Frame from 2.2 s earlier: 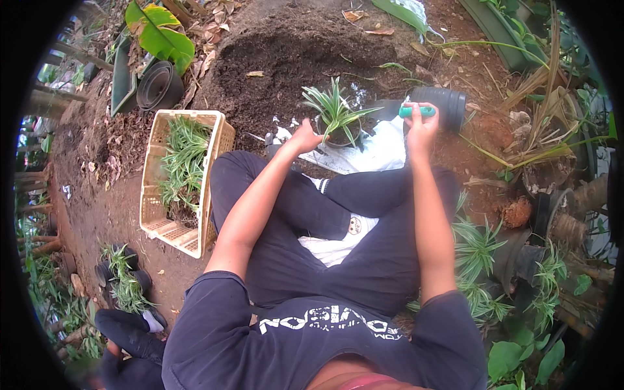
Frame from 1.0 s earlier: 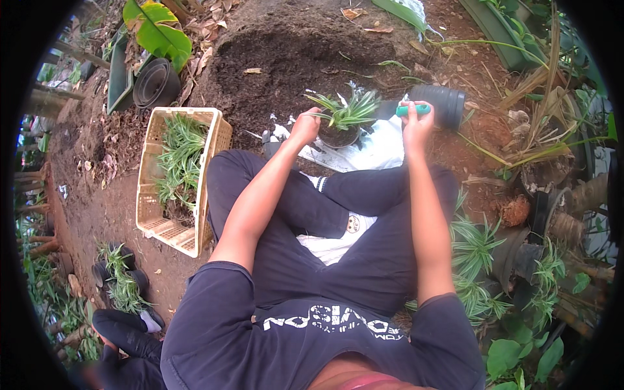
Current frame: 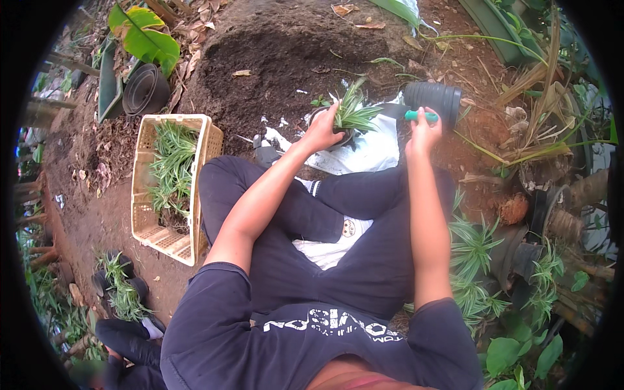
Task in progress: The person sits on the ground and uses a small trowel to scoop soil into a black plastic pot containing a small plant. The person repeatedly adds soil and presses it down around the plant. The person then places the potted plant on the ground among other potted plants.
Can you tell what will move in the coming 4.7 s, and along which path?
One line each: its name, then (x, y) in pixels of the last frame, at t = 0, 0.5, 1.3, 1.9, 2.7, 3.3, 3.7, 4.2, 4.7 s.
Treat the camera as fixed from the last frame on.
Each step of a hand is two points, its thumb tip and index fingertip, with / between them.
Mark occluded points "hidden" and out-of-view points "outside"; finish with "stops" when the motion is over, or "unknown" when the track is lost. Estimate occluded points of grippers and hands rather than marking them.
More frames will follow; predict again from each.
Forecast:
small trowel with green handle: (405, 114) (385, 127) (355, 99) (316, 82) (310, 73) (338, 80) (346, 78) (382, 113) (361, 119)
left hand: (342, 133)/(340, 104) (343, 132)/(345, 124) (349, 129)/(347, 122) (350, 124)/(347, 119) (351, 122)/(347, 118) (348, 119)/(347, 113) (346, 117)/(344, 109) (336, 107)/(338, 104) (336, 113)/(336, 108)
right hand: (418, 108)/(423, 107) (389, 130)/(394, 124) (369, 105)/(366, 98) (325, 87)/(324, 80) (317, 77)/(316, 74) (349, 85)/(347, 82) (358, 83)/(354, 80) (397, 117)/(391, 112) (376, 127)/(376, 118)

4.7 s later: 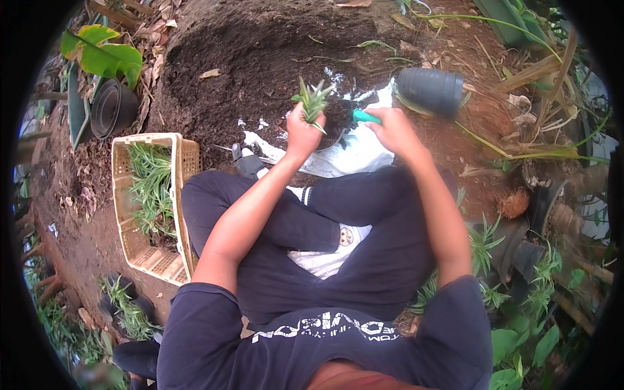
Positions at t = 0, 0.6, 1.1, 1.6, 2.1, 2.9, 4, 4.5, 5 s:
small trowel with green handle: (353, 115) (346, 108) (345, 102) (342, 101) (336, 102) (350, 103) (352, 106) (356, 111) (358, 106)
left hand: (323, 110)/(323, 104) (347, 137)/(349, 124) (345, 142)/(352, 129) (346, 144)/(354, 130) (346, 144)/(353, 130) (329, 107)/(327, 102) (324, 100)/(326, 97) stops
right hand: (370, 124)/(369, 112) (363, 117)/(364, 103) (365, 102)/(366, 94) (362, 100)/(360, 92) (358, 104)/(354, 94) (359, 98)/(363, 94) (354, 103)/(362, 98) stops

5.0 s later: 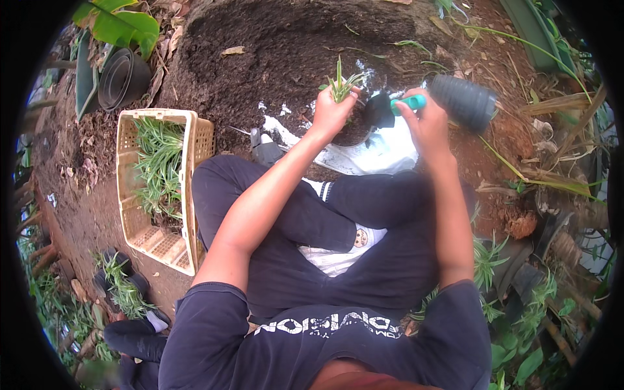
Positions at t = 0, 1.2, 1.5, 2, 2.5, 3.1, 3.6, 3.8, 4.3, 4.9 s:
small trowel with green handle: (393, 108) (374, 96) (371, 88) (357, 87) (356, 93) (372, 88) (358, 88) (351, 87) (340, 95) (331, 102)
left hand: (355, 94)/(358, 92) (375, 137)/(383, 125) (377, 143)/(389, 130) stops
right hand: (392, 103)/(403, 100) (388, 91)/(387, 86) (384, 85)/(381, 78) (372, 84)/(368, 74) (374, 86)/(369, 77) (388, 81)/(385, 72) (375, 80)/(369, 71) (365, 79)/(359, 70) (350, 94)/(344, 86) (338, 100)/(338, 88)

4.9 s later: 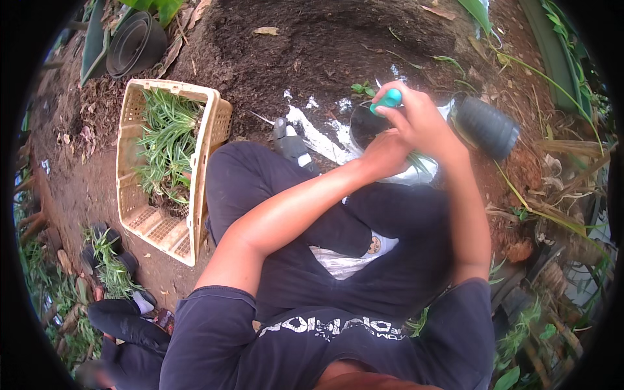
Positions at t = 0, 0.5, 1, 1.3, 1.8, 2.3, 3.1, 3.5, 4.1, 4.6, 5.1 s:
small trowel with green handle: (376, 109) (438, 105) (494, 187) (499, 219) (469, 187) (426, 83) (412, 67) (465, 138) (484, 211) (490, 219) (499, 217)
left hand: (404, 155)/(419, 145) (403, 151)/(419, 140) (395, 99)/(397, 94) (396, 100)/(398, 97) (399, 101)/(401, 99) (396, 109)/(399, 104) (397, 108)/(402, 106) (389, 98)/(396, 98) stops
right hand: (384, 109)/(386, 96) (446, 89)/(445, 81) (435, 117)/(440, 113) (427, 126)/(436, 124) (439, 123)/(442, 124) (442, 77)/(444, 75) (430, 67)/(431, 65) (474, 120)/(472, 118) (442, 131)/(448, 129) (436, 135)/(445, 134) (437, 128)/(444, 125)

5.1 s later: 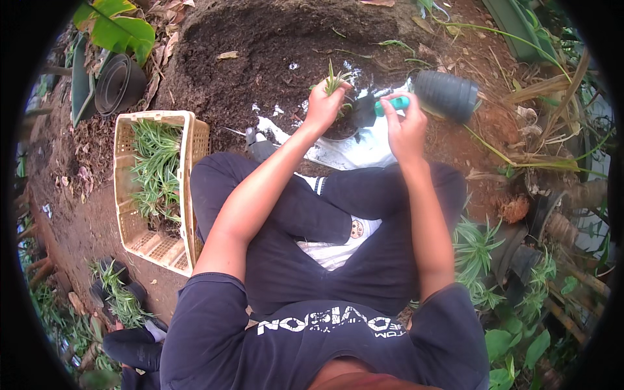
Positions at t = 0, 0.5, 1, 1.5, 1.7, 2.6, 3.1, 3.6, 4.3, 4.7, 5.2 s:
small trowel with green handle: (376, 108) (380, 111) (389, 119) (384, 135) (384, 135) (384, 135) (384, 135) (376, 125) (392, 128) (399, 116) (364, 104)
black pot with long-leaved spider plant: (337, 111) (336, 111) (341, 114) (329, 117) (342, 117) (341, 113) (335, 112) (351, 116) (340, 110) (340, 110) (315, 106)
left hand: (342, 88)/(348, 88) (343, 85)/(349, 85) (308, 97)/(304, 98) (313, 109)/(315, 111) (304, 98)/(303, 101) (329, 126)/(326, 102) (342, 119)/(337, 100) (353, 120)/(353, 110) (350, 98)/(352, 93) (352, 101)/(353, 95) (266, 92)/(267, 96)
right hand: (384, 100)/(391, 96) (389, 98)/(392, 94) (386, 112)/(393, 109) (355, 133)/(353, 121) (351, 132)/(344, 124) (353, 115)/(355, 114) (348, 117)/(346, 118) (372, 129)/(380, 123) (388, 105)/(396, 103) (406, 98)/(412, 97) (369, 109)/(371, 103)

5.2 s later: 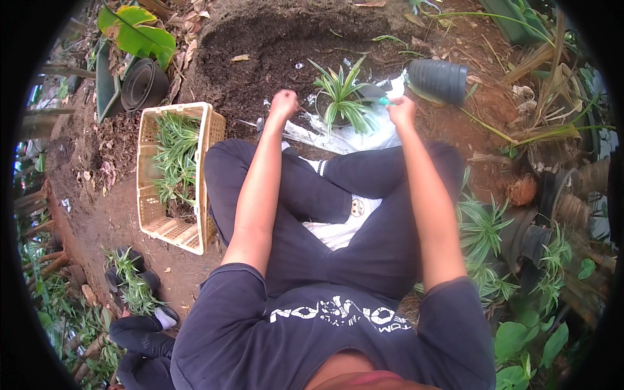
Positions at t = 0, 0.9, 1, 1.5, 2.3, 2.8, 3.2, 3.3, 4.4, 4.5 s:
small trowel with green handle: (379, 98) (405, 120) stops
black pot with long-leaved spider plant: (338, 103) (425, 110) (456, 131) (509, 276) (517, 286) (521, 286) (528, 273) stops
black pot with small spider plant: (544, 248) (544, 248) (544, 248) (544, 248) (543, 253) (543, 246) (540, 234) (540, 233) (542, 237) (542, 239)
left hand: (295, 90)/(297, 93) (403, 99)/(405, 108) (437, 116)/(432, 127) (524, 252)/(522, 245) (542, 245)/(545, 227) (543, 235)/(544, 222) (538, 221)/(538, 204) (537, 220)/(537, 203) (540, 223)/(540, 214) (539, 224)/(540, 217)
right hand: (387, 106)/(389, 101) (446, 132)/(451, 116) (475, 158)/(480, 145) (506, 299)/(511, 289) (511, 304)/(516, 299) (514, 305)/(519, 298) (523, 290)/(528, 285) stops

